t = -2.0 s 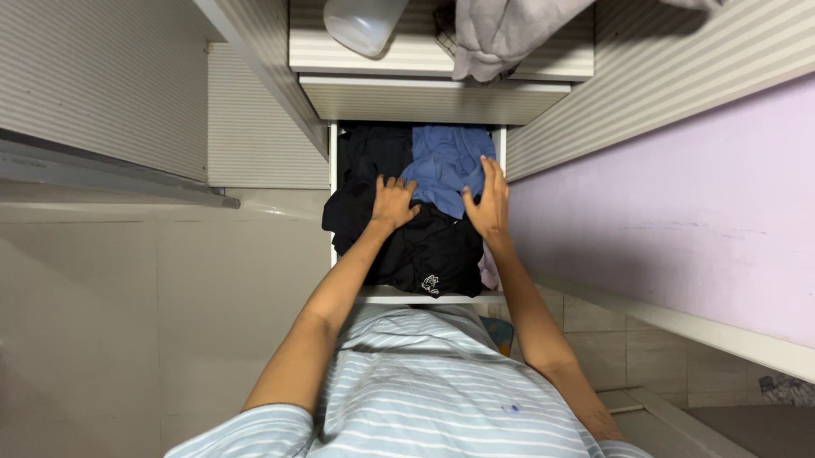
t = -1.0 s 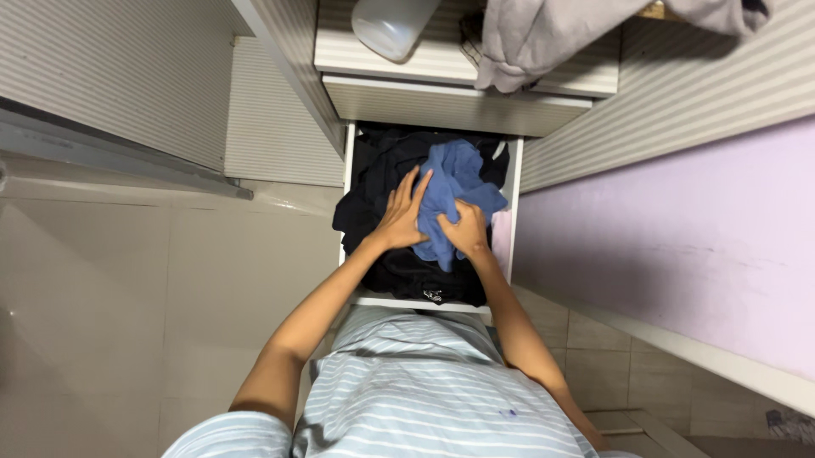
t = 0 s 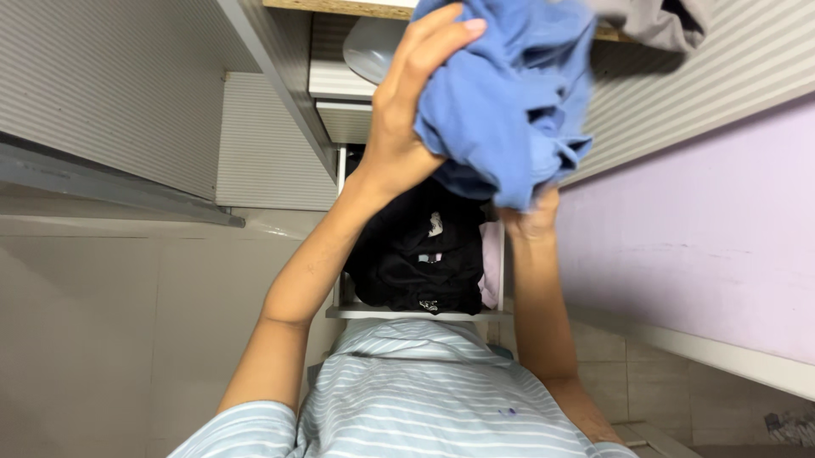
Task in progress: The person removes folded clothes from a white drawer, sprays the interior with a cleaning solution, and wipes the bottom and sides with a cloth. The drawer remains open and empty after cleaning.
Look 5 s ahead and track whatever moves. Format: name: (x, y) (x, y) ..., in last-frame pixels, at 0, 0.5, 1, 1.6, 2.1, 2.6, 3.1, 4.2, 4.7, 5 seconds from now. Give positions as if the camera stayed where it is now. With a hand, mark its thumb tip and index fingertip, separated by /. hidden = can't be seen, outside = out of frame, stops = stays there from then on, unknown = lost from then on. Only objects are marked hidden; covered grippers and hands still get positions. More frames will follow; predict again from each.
black garment with white logo: (420, 277) (420, 277) (420, 277) (420, 277) (420, 277) (415, 269) (536, 179) hidden hidden hidden

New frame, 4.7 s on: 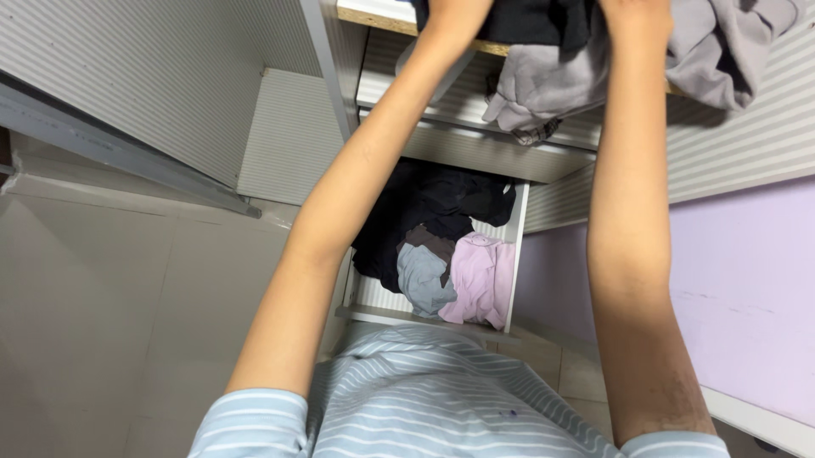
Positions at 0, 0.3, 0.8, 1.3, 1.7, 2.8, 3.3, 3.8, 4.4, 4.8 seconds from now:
pink garment: (481, 280) (481, 280) (481, 280) (472, 279) (474, 273) (543, 197) (709, 64) (682, 72) stops
light blue and brown clothes bunch: (425, 272) (425, 272) (425, 272) (425, 272) (425, 272) (425, 272) (425, 272) (425, 272) (431, 274) (493, 225)

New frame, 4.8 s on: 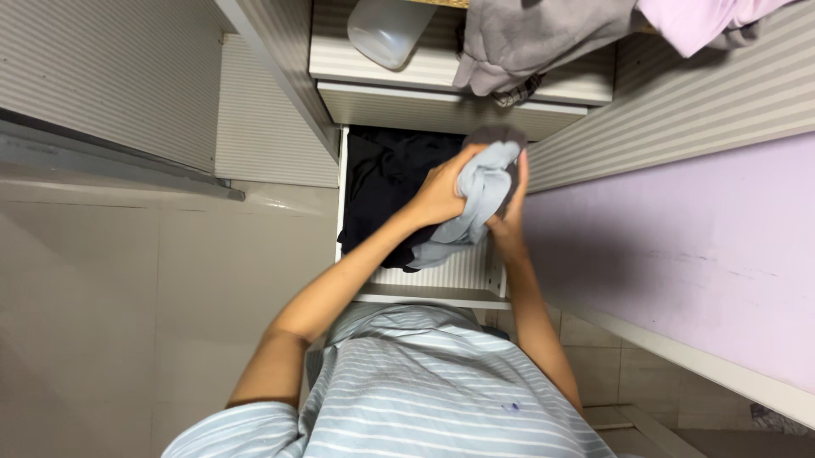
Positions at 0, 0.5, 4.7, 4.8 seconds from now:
light blue and brown clothes bunch: (481, 193) (684, 126) hidden hidden
navy shirt with colorful print: (388, 210) (517, 183) hidden (615, 26)
left hand: (481, 199)/(489, 151) (491, 236)/(467, 143) unknown
right hand: (478, 213)/(508, 160) (728, 156)/(788, 67) unknown

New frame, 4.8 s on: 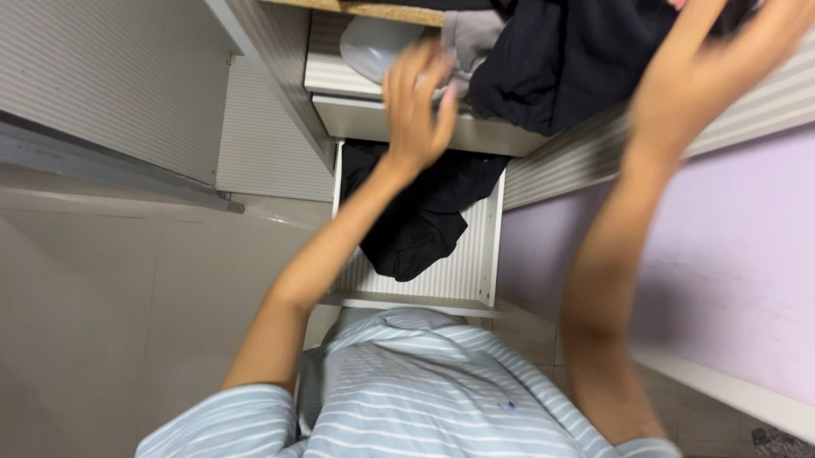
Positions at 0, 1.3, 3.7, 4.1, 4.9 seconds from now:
black garment with yellow tag: (414, 239) (408, 251) hidden outside outside
dark shirt with orange 409 print: (465, 178) (465, 178) (465, 178) (465, 178) (387, 160)
left hand: (454, 90)/(447, 63) (399, 304)/(412, 286) unknown

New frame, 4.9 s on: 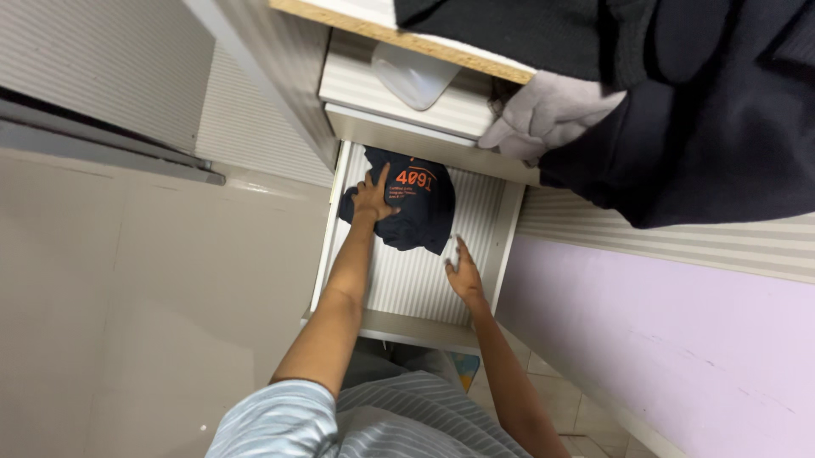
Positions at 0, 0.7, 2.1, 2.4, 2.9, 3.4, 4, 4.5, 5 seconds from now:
dark shirt with orange 409 print: (407, 200) (446, 266) hidden hidden hidden hidden hidden hidden hidden
spray bottle with red trigger: (415, 76) (415, 76) (449, 57) (418, 179) (444, 290) (472, 307) (508, 333) (479, 335) (513, 362)
left hand: (396, 215)/(387, 168) (430, 273)/(439, 266) (460, 98)/(430, 91) (420, 243)/(383, 205) (420, 333)/(418, 294) (365, 250)/(364, 236) (367, 248)/(367, 232) (363, 255)/(367, 233) (362, 255)/(366, 233)
right hand: (446, 262)/(460, 235) (455, 278)/(464, 249) outside (462, 255)/(484, 220) (464, 252)/(457, 239) (470, 259)/(470, 262) (503, 279)/(502, 281) (451, 298)/(456, 293) (493, 313)/(498, 317)

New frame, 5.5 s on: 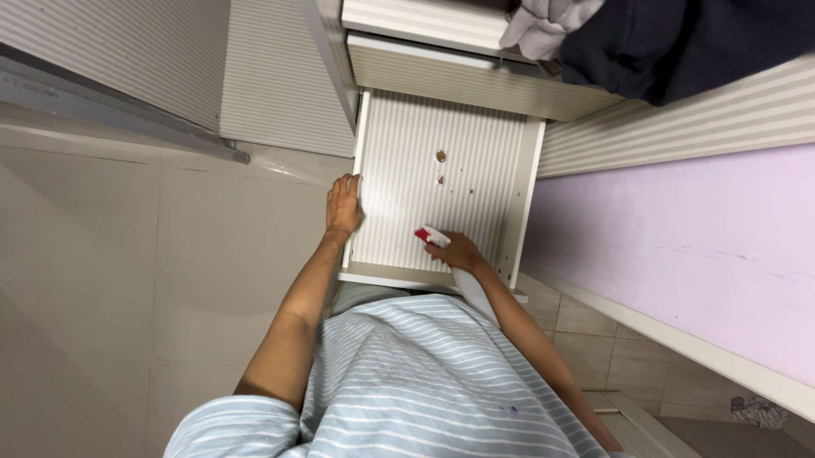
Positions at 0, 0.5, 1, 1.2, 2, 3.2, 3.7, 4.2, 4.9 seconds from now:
spray bottle with red trigger: (466, 280) (491, 260) (459, 208) (454, 190) outside hidden hidden hidden hidden
checked cleaning cloth: hidden hidden hidden hidden (535, 101) (463, 152) (456, 150) (400, 198) (398, 157)
left hand: (351, 203)/(356, 175) (356, 202)/(357, 176) (458, 252)/(444, 189) (468, 234)/(436, 164) outside (396, 148)/(398, 130) (385, 135)/(389, 118) (378, 153)/(380, 132) (376, 156)/(378, 132)
right hand: (428, 246)/(434, 246) (475, 202)/(476, 206) (478, 131)/(466, 131) (498, 119)/(486, 114) (546, 141)/(548, 126) (443, 188)/(446, 168) (440, 181)/(439, 143) (376, 222)/(374, 191) (364, 172)/(371, 148)

